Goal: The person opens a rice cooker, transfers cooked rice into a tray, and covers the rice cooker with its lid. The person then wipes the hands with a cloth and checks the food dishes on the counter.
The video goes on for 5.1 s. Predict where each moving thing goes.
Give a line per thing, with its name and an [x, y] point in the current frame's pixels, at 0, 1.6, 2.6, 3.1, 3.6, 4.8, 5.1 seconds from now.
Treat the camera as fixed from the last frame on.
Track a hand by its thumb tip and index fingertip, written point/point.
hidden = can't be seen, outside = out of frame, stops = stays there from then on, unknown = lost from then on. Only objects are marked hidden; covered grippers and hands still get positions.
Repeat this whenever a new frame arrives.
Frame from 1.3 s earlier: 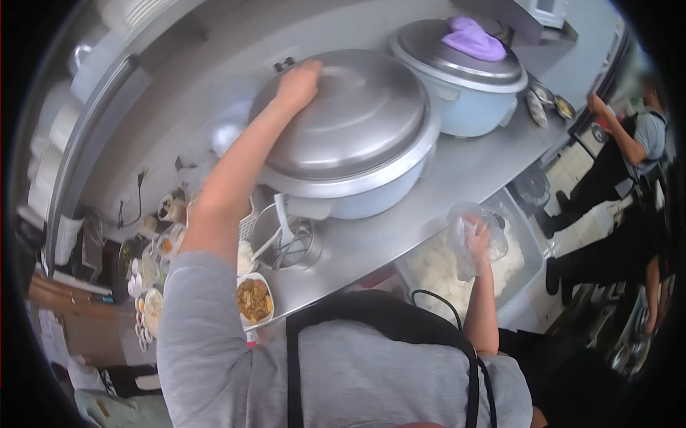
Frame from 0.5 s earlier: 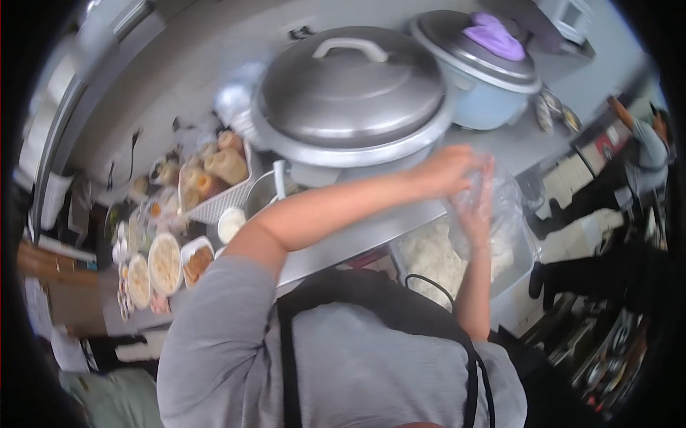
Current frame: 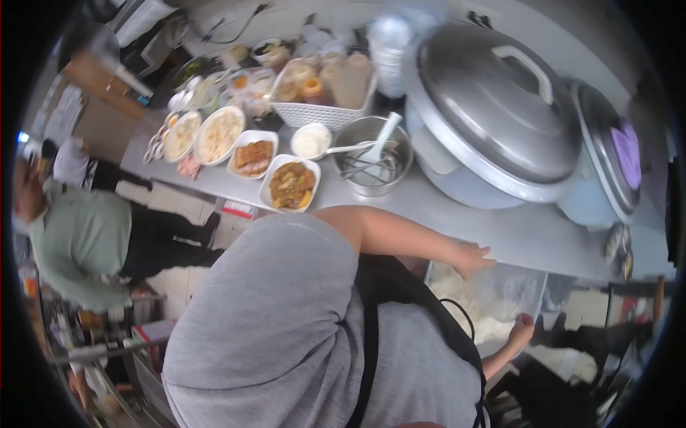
pink cleaning cloth: [189, 167] [189, 167] [189, 167] [189, 167] [189, 167] [163, 175] [170, 175]
left hand: [462, 275]/[489, 260] [234, 282]/[235, 284] [209, 232]/[210, 233] [191, 224]/[192, 225] [193, 242]/[191, 247] [144, 164]/[144, 161] [140, 157]/[141, 153]
right hand: [522, 315]/[523, 315] [483, 306]/[487, 304] [428, 312]/[428, 318] [387, 318]/[393, 323] [302, 273]/[311, 275] [180, 172]/[183, 169] [157, 163]/[159, 158]

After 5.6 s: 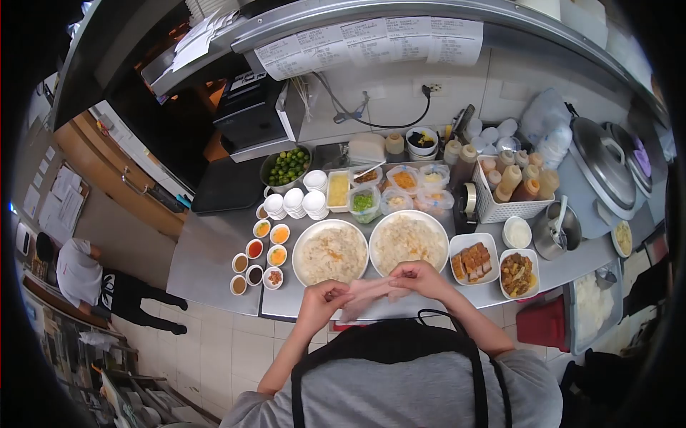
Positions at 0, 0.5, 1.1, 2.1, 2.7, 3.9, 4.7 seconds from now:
pink cleaning cloth: [370, 296] [362, 295] [361, 288] [363, 285] [360, 282] [345, 308] [357, 307]
left hand: [350, 294]/[347, 289] [335, 291]/[333, 289] [322, 284]/[338, 269] [306, 286]/[305, 274] [354, 278]/[356, 267] [327, 317]/[333, 294] [318, 317]/[327, 303]
right hand: [392, 282]/[390, 278] [380, 276]/[382, 273] [392, 277]/[384, 269] [422, 274]/[418, 263] [380, 296]/[373, 283] [359, 324]/[344, 311] [349, 323]/[341, 299]

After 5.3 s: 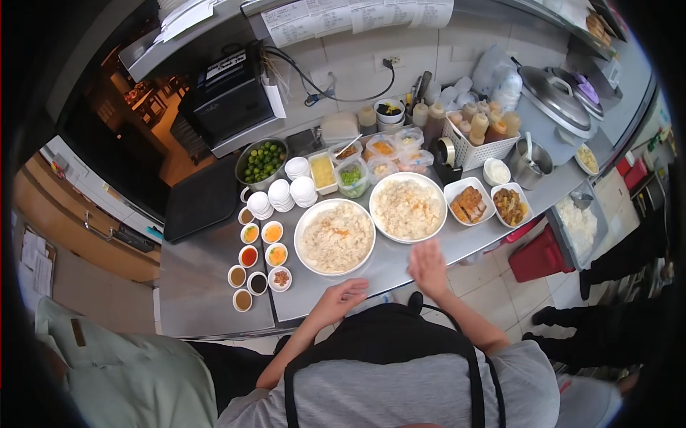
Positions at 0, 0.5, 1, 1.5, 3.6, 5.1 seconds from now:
pink cleaning cloth: [424, 260] [450, 241] [450, 245] [443, 261] hidden [419, 268]
left hand: [363, 293]/[365, 280] [369, 290]/[370, 276] [402, 279]/[401, 267] [400, 320]/[388, 322] outside [375, 416]/[372, 418]
right hand: [412, 264]/[420, 242] [443, 241]/[446, 223] [446, 247]/[448, 229] [439, 272]/[425, 256] [395, 343]/[391, 332] [417, 285]/[408, 258]

